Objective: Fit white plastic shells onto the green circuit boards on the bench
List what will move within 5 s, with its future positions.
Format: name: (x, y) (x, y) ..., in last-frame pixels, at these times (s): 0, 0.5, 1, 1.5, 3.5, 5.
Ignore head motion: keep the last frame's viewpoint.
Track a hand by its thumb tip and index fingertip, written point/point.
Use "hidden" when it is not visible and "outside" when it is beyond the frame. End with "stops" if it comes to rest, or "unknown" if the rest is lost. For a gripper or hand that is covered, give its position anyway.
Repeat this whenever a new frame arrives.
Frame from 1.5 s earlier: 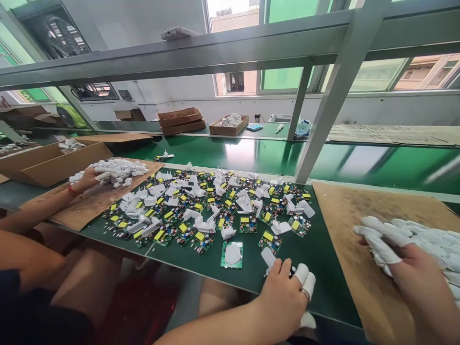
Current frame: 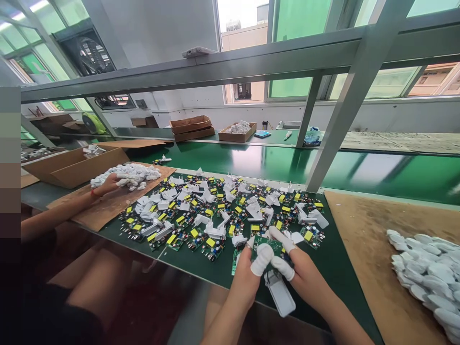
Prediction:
green circuit board with white plug: (264, 253) (268, 255) (268, 253) (273, 257) (326, 259) hidden
green circuit board with white plug: hidden hidden hidden hidden (282, 245) (284, 257)
white rounded shell piece: (265, 252) (268, 253) (269, 252) (274, 256) hidden hidden
left hand: (266, 244)/(264, 232) (276, 254)/(271, 235) (264, 246)/(265, 236) (285, 262)/(277, 238) (277, 242)/(273, 230) (283, 247)/(283, 238)
right hand: (272, 258)/(267, 228) (272, 245)/(264, 226) (272, 252)/(264, 232) (278, 243)/(269, 228) unknown

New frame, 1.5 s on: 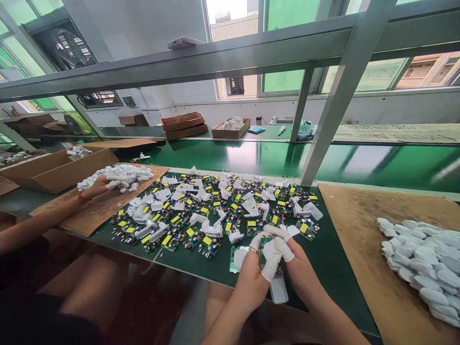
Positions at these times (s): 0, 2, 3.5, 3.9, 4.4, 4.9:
green circuit board with white plug: (270, 252) (321, 250) hidden hidden hidden hidden
green circuit board with white plug: hidden (278, 240) (280, 251) (283, 255) stops
left hand: (282, 256)/(273, 233) (273, 237)/(270, 225) (279, 242)/(279, 232) (279, 245)/(278, 233) (283, 247)/(282, 239) (283, 248)/(281, 237)

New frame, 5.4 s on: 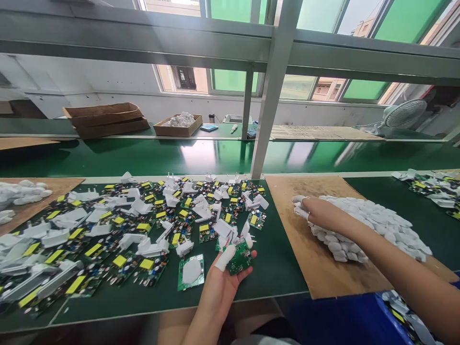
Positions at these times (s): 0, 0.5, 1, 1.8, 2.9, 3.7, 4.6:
green circuit board with white plug: (239, 257) (231, 257) (227, 259) (226, 265) (221, 269) (232, 258) hidden
white rounded shell piece: (300, 206) (233, 254) (229, 261) (227, 265) (221, 268) (233, 255) hidden
left hand: (235, 245)/(235, 234) (229, 247)/(230, 236) (233, 254)/(228, 241) (241, 265)/(232, 242) (228, 255)/(228, 248) (232, 247)/(225, 237) (244, 242)/(248, 230)
right hand: (307, 212)/(304, 216) (238, 259)/(230, 255) (237, 267)/(231, 238) (230, 255)/(222, 240) (250, 235)/(242, 228) (272, 234)/(270, 236) (300, 205)/(297, 203)

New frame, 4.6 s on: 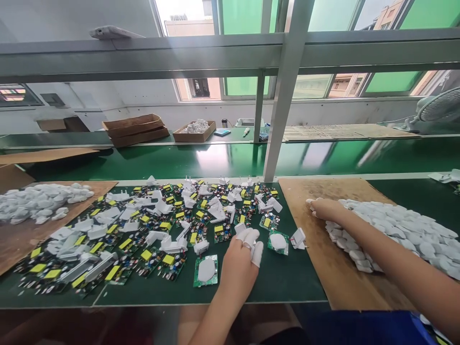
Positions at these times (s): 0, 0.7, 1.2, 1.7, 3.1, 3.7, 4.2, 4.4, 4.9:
green circuit board with white plug: (270, 222) (270, 222) (270, 222) (269, 224) (249, 253) (245, 254) (249, 254) stops
white rounded shell piece: (313, 205) (313, 198) (284, 211) (269, 222) (250, 259) (242, 256) (249, 253) stops
left hand: (257, 244)/(260, 232) (243, 256)/(245, 249) (251, 258)/(254, 251) (253, 243)/(256, 233) (259, 257)/(249, 232) (242, 241)/(239, 231) (255, 256)/(250, 232) (245, 248)/(242, 230) (251, 252)/(247, 232)
right hand: (315, 209)/(311, 206) (316, 207)/(309, 205) (287, 212)/(285, 215) (272, 224)/(272, 227) (249, 276)/(247, 234) (242, 269)/(241, 236) (251, 240)/(242, 228) (242, 254)/(238, 233) (252, 242)/(241, 229)

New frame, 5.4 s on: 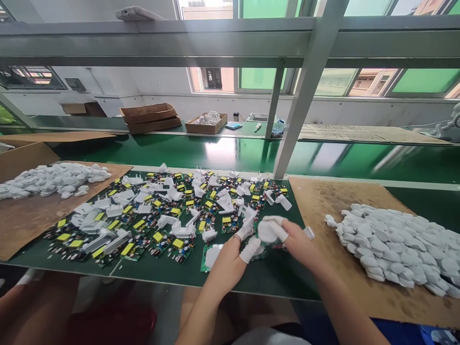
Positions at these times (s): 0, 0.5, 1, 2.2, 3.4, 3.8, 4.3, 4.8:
green circuit board with white plug: (270, 233) (282, 220) stops
green circuit board with white plug: (253, 213) (253, 213) (250, 211) (251, 239) (251, 244) (253, 244) (250, 243) (250, 248)
white rounded shell piece: (268, 231) (282, 218) stops
white rounded shell piece: (331, 221) (328, 219) (327, 218) (262, 237) (249, 245) (253, 245) (251, 244) (249, 250)
left hand: (257, 242)/(257, 228) (238, 225)/(240, 216) (246, 218)/(252, 212) (245, 227)/(258, 224) (247, 232)/(250, 228) (261, 249)/(258, 231) (250, 234)/(254, 234) (255, 242)/(251, 228)
right hand: (271, 223)/(263, 225) (308, 207)/(304, 202) (330, 220)/(325, 220) (265, 244)/(259, 238) (250, 244)/(247, 222) (255, 235)/(247, 221) (262, 236)/(249, 223) (252, 262)/(254, 260)

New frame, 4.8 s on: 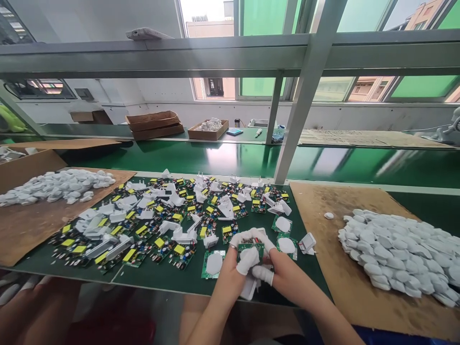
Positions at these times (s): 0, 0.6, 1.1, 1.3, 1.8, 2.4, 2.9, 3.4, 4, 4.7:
green circuit board with white plug: (251, 254) (316, 211) (308, 224) stops
green circuit board with white plug: (229, 233) (229, 233) (229, 233) (229, 233) (259, 233) (258, 240) (254, 245) (254, 247) (252, 246) (249, 247)
white rounded shell piece: (249, 256) (315, 210) (307, 222) stops
white rounded shell piece: (328, 216) (328, 215) (328, 214) (329, 212) (289, 226) (260, 240) (257, 248) (254, 247) (252, 247) (249, 248)
left hand: (256, 248)/(252, 234) (245, 239)/(247, 232) (230, 240)/(231, 231) (238, 237)/(237, 231) (245, 228)/(255, 227) (256, 236)/(255, 225) (262, 245)/(251, 227) (253, 239)/(250, 228) (248, 239)/(247, 232) (245, 236)/(243, 228)
right hand: (254, 268)/(255, 266) (324, 215)/(319, 209) (335, 222)/(328, 218) (332, 217)/(327, 217) (293, 234)/(287, 225) (268, 242)/(254, 226) (268, 245)/(275, 255) (254, 247)/(252, 235) (248, 252)/(249, 234) (247, 251)/(245, 234)

